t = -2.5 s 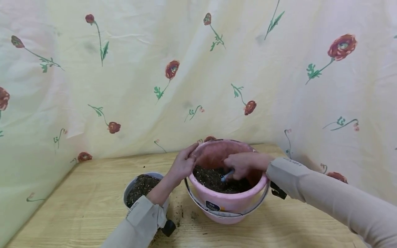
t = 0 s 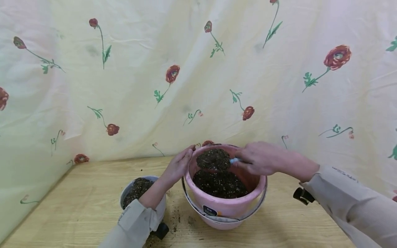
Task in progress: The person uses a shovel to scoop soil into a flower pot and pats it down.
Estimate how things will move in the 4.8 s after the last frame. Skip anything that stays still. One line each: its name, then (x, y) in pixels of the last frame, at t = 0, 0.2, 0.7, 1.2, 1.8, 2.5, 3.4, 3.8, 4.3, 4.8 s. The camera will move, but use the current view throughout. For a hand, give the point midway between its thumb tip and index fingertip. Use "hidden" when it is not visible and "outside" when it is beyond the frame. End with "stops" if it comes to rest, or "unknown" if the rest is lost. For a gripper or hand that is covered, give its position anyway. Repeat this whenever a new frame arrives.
small light blue garden shovel: (226, 161) (224, 160) (216, 158) (206, 152) (199, 146) (187, 145) (166, 157) (164, 168) (162, 175) (158, 181)
left hand: (200, 148) (196, 146) (187, 145) (178, 144) (168, 144) unknown
right hand: (242, 166) (240, 166) (231, 162) (226, 158) (217, 153) (206, 151) (185, 162) (184, 172) (182, 176) (178, 178)

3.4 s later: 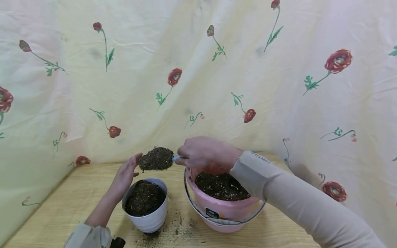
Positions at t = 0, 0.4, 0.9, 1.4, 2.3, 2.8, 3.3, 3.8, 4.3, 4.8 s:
small light blue garden shovel: (169, 159) (166, 170) (164, 177) (160, 183) (163, 195) (163, 191) (161, 194) (155, 181) (138, 180) (141, 191)
left hand: (145, 154) (144, 160) (144, 161) (143, 160) (148, 163) (149, 163) (148, 162) (145, 162) (135, 162) (135, 166)
right hand: (188, 164) (186, 174) (184, 178) (180, 180) (174, 184) (175, 178) (169, 182) (168, 170) (159, 191) (162, 207)

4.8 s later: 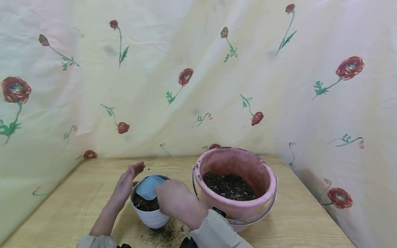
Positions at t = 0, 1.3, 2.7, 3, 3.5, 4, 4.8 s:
small light blue garden shovel: (152, 187) (159, 193) (164, 193) (165, 193) (166, 187) (173, 173) (212, 170)
left hand: (145, 162) (153, 170) (153, 170) (152, 171) (153, 170) (148, 160) (179, 164)
right hand: (172, 203) (180, 209) (182, 199) (183, 196) (187, 189) (202, 174) (241, 177)

